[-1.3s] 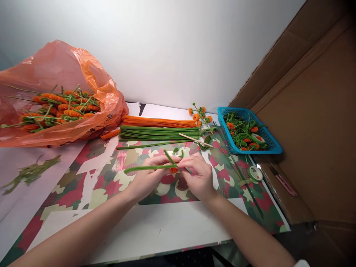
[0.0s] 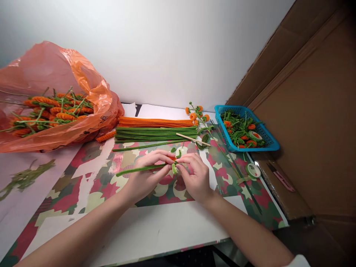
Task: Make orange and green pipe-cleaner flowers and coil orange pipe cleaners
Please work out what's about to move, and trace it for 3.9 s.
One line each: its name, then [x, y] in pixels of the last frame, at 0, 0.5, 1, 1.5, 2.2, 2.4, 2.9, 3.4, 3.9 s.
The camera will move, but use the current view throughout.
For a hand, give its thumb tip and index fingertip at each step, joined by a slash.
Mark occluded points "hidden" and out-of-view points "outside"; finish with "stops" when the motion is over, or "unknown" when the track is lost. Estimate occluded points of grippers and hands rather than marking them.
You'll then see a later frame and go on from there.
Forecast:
left hand: [171, 164]/[174, 166] [169, 165]/[175, 170] [170, 164]/[174, 166] [173, 165]/[173, 161] [179, 170]/[182, 158] [176, 170]/[181, 162] [171, 163]/[173, 163] [173, 164]/[172, 167] [174, 165]/[170, 170]
right hand: [179, 163]/[176, 165] [179, 163]/[176, 169] [176, 163]/[178, 170] [173, 166]/[179, 177] [177, 166]/[178, 167] [178, 166]/[179, 169] [175, 163]/[175, 163] [177, 164]/[176, 162] [176, 171]/[172, 173]

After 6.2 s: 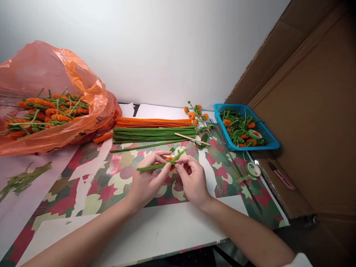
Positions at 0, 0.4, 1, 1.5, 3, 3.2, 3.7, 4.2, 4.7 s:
left hand: [171, 164]/[167, 169] [172, 161]/[171, 170] [169, 170]/[175, 175] [173, 161]/[167, 172] [173, 163]/[167, 172] [176, 168]/[171, 175] [174, 165]/[173, 162] [173, 164]/[169, 170] [176, 168]/[174, 172]
right hand: [177, 163]/[176, 166] [179, 163]/[174, 166] [173, 170]/[171, 172] [176, 164]/[171, 164] [168, 175]/[172, 157] [169, 169]/[176, 166] [176, 160]/[176, 162] [176, 168]/[172, 166] [175, 170]/[177, 174]

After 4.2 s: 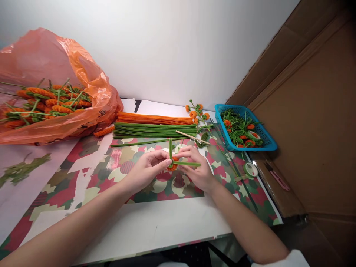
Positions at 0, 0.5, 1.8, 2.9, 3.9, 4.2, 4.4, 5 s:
orange pipe-cleaner flower with green stem: [172, 164] [175, 165] [176, 163] [173, 164] [172, 160] [173, 160] [175, 158] [172, 156]
left hand: [174, 161]/[170, 167] [177, 165]/[175, 169] [175, 162]/[170, 165] [176, 160]/[169, 165] [174, 161]/[171, 166] [171, 162]/[170, 168] [173, 163]/[172, 169] [172, 156]/[169, 147]
right hand: [177, 165]/[174, 162] [176, 166]/[177, 170] [184, 165]/[179, 172] [178, 163]/[176, 164] [177, 161]/[175, 166] [178, 159]/[176, 164] [178, 159]/[177, 163] [176, 164]/[172, 164]

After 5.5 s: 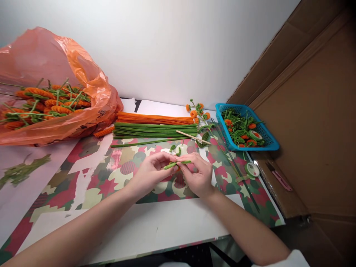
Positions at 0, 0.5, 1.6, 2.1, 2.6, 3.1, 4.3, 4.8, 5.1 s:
orange pipe-cleaner flower with green stem: [176, 164] [175, 168] [174, 169] [174, 166] [175, 164] [175, 166] [173, 157] [173, 159] [175, 160]
left hand: [181, 166]/[177, 164] [178, 168]/[175, 166] [176, 164]/[177, 165] [177, 166]/[178, 164] [175, 166]/[173, 168] [174, 165]/[171, 163] [172, 158]/[169, 166] [174, 159]/[168, 167] [174, 157]/[175, 164]
right hand: [179, 162]/[177, 164] [179, 167]/[177, 170] [182, 166]/[177, 169] [185, 165]/[172, 166] [181, 164]/[180, 164] [182, 163]/[187, 170] [186, 155]/[189, 153] [180, 161]/[178, 163] [179, 162]/[183, 169]

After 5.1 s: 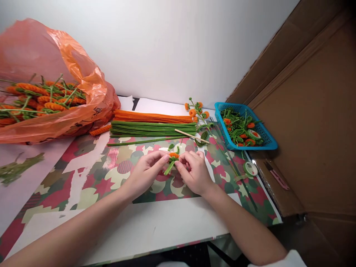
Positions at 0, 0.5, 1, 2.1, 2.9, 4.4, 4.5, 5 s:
orange pipe-cleaner flower with green stem: [173, 159] [173, 162] [171, 162] [171, 165] [169, 172] [169, 173] [169, 176] [169, 166]
left hand: [172, 156]/[173, 163] [176, 164]/[173, 163] [175, 168]/[175, 160] [176, 170]/[176, 168] [174, 179]/[174, 177] [175, 178]/[171, 179] [175, 179]/[170, 182] [176, 169]/[173, 167]
right hand: [177, 162]/[181, 168] [176, 165]/[171, 158] [174, 167]/[172, 159] [176, 167]/[175, 163] [173, 173]/[173, 174] [173, 179]/[171, 173] [173, 181]/[173, 178] [175, 167]/[177, 171]

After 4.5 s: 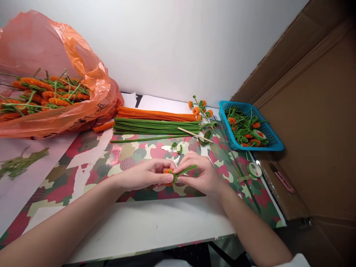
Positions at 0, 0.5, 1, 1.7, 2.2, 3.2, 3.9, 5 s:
orange pipe-cleaner flower with green stem: [172, 174] [172, 164] [173, 166] [170, 166] [172, 167] [172, 164] [174, 166] [179, 158]
left hand: [178, 178]/[173, 181] [179, 168]/[176, 166] [177, 170]/[176, 166] [178, 169]/[172, 171] [175, 173]/[173, 169] [174, 168]/[175, 164] [173, 163]/[174, 166] [176, 161]/[174, 165]
right hand: [176, 180]/[176, 177] [178, 166]/[180, 170] [178, 164]/[181, 167] [181, 166]/[175, 170] [178, 165]/[178, 161] [178, 162]/[177, 167] [176, 167]/[176, 170] [182, 160]/[187, 172]

